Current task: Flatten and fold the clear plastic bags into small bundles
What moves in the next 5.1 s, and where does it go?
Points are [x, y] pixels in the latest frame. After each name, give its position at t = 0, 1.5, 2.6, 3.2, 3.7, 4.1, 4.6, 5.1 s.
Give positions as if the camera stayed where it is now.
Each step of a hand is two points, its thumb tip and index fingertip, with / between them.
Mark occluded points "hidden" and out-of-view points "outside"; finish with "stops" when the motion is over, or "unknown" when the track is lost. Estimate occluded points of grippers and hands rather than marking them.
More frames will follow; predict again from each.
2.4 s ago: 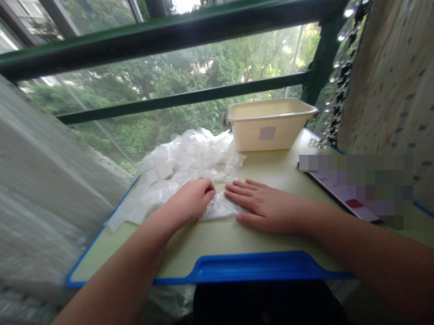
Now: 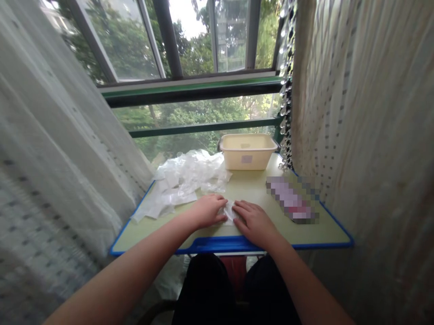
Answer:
clear plastic bag: [229, 212] [220, 217] [223, 217] [228, 213] [222, 217] [225, 217] [212, 218] [212, 220]
left hand: [228, 220]/[229, 205] [200, 219]/[191, 214] [199, 205]/[196, 193] [217, 198]/[206, 187] [214, 205]/[212, 198] [225, 228]/[224, 211] [216, 219]/[212, 215] [199, 208]/[204, 204]
right hand: [236, 220]/[231, 208] [244, 222]/[237, 210] [237, 219]/[232, 214] [219, 194]/[218, 196] [219, 191]/[218, 190] [218, 195]/[215, 195] [214, 205]/[210, 207] [213, 212]/[208, 194]

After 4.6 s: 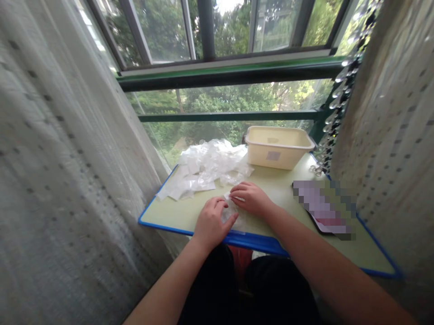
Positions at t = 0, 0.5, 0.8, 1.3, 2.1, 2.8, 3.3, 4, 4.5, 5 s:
clear plastic bag: [229, 211] [229, 213] [230, 213] [228, 217] [227, 217] [229, 218] [226, 216] [225, 218] stops
left hand: [234, 214]/[229, 208] [217, 198]/[223, 196] [216, 199]/[222, 196] [218, 201]/[225, 195] [220, 206]/[226, 202] [223, 211]/[233, 203] [219, 218]/[226, 208] [213, 224]/[221, 214] stops
right hand: [232, 199]/[229, 200] [231, 205]/[227, 187] [234, 209]/[231, 186] [233, 203]/[229, 202] [240, 202]/[228, 204] [235, 200]/[229, 203] [235, 201]/[229, 203] [235, 201]/[228, 201] [230, 222]/[222, 197] [227, 249]/[221, 232]

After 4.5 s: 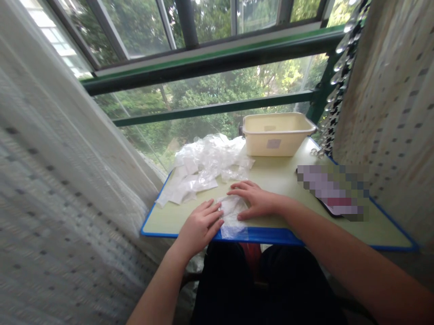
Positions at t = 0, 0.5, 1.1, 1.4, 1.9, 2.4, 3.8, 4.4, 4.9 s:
clear plastic bag: [233, 217] [231, 216] [232, 216] [233, 218] [234, 222] [230, 217] [228, 216] [222, 213] [224, 213]
left hand: [221, 222]/[226, 213] [223, 223]/[226, 214] [221, 224]/[226, 214] [221, 225]/[227, 217] [222, 227]/[228, 221] [218, 228]/[227, 224] [221, 220]/[224, 210] [225, 221]/[223, 211] [225, 220]/[221, 211]
right hand: [240, 219]/[227, 194] [241, 248]/[232, 231] [231, 248]/[229, 227] [231, 247]/[230, 234] [235, 247]/[231, 241] [234, 227]/[236, 229] [226, 207]/[225, 204] [232, 225]/[223, 210] [234, 222]/[227, 209]

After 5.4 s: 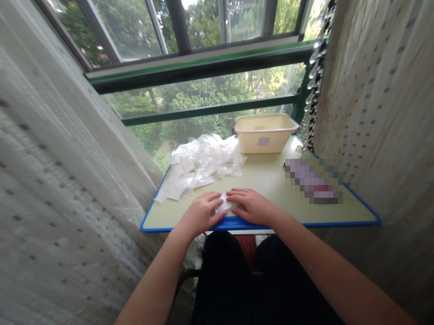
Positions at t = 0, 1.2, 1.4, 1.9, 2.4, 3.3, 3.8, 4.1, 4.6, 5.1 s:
left hand: [226, 213]/[226, 202] [218, 197]/[219, 194] [221, 197]/[222, 195] [219, 196]/[224, 195] [221, 198]/[225, 197] [226, 231]/[229, 217] [222, 217]/[226, 213] [224, 219]/[227, 215] [223, 199]/[225, 197] [229, 196]/[232, 195]
right hand: [234, 210]/[226, 201] [231, 198]/[230, 193] [230, 196]/[229, 194] [229, 194]/[230, 196] [229, 194]/[230, 195] [236, 228]/[233, 222] [235, 220]/[231, 214] [235, 218]/[232, 215] [237, 216]/[232, 216] [235, 199]/[232, 198]

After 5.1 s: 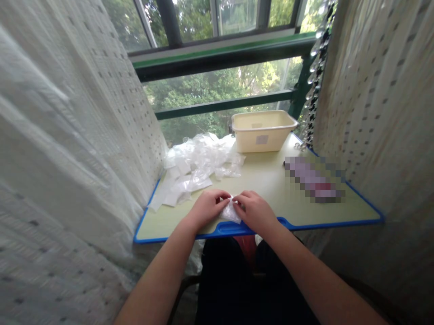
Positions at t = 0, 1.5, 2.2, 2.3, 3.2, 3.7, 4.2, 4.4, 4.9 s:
clear plastic bag: [231, 211] [232, 208] [235, 207] [234, 206] [232, 203] [234, 219] [240, 220] [239, 221] [245, 216]
left hand: [228, 200]/[231, 198] [227, 200]/[230, 192] [233, 222]/[235, 217] [233, 222]/[235, 217] [227, 216]/[227, 217] [228, 229]/[229, 231] [235, 237]/[238, 229] [236, 234]/[236, 233] [244, 236]/[251, 221]
right hand: [235, 203]/[232, 202] [232, 198]/[233, 197] [238, 196]/[236, 194] [237, 205]/[234, 203] [239, 220]/[235, 210] [246, 229]/[238, 224] [250, 230]/[242, 228] [249, 232]/[241, 225] [253, 224]/[249, 225]

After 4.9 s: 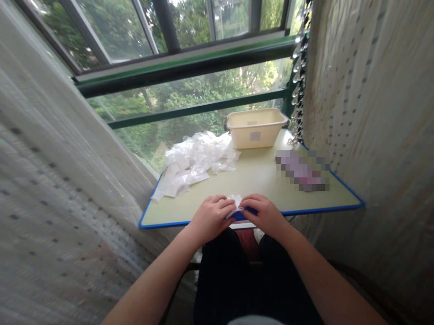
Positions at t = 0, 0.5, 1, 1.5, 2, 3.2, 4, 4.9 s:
clear plastic bag: [235, 202] [236, 199] [233, 202] [233, 202] [232, 209] [229, 189] [236, 162] [235, 170]
left hand: [234, 219]/[241, 206] [231, 201]/[234, 200] [228, 199]/[229, 198] [226, 196]/[226, 200] [225, 205]/[222, 210] [223, 200]/[225, 200] [233, 175]/[228, 163] [231, 166]/[229, 171]
right hand: [242, 209]/[239, 209] [243, 195]/[240, 198] [241, 194]/[239, 196] [241, 193]/[241, 197] [237, 198]/[239, 200] [247, 190]/[238, 179] [241, 163]/[239, 165] [238, 167]/[238, 173]

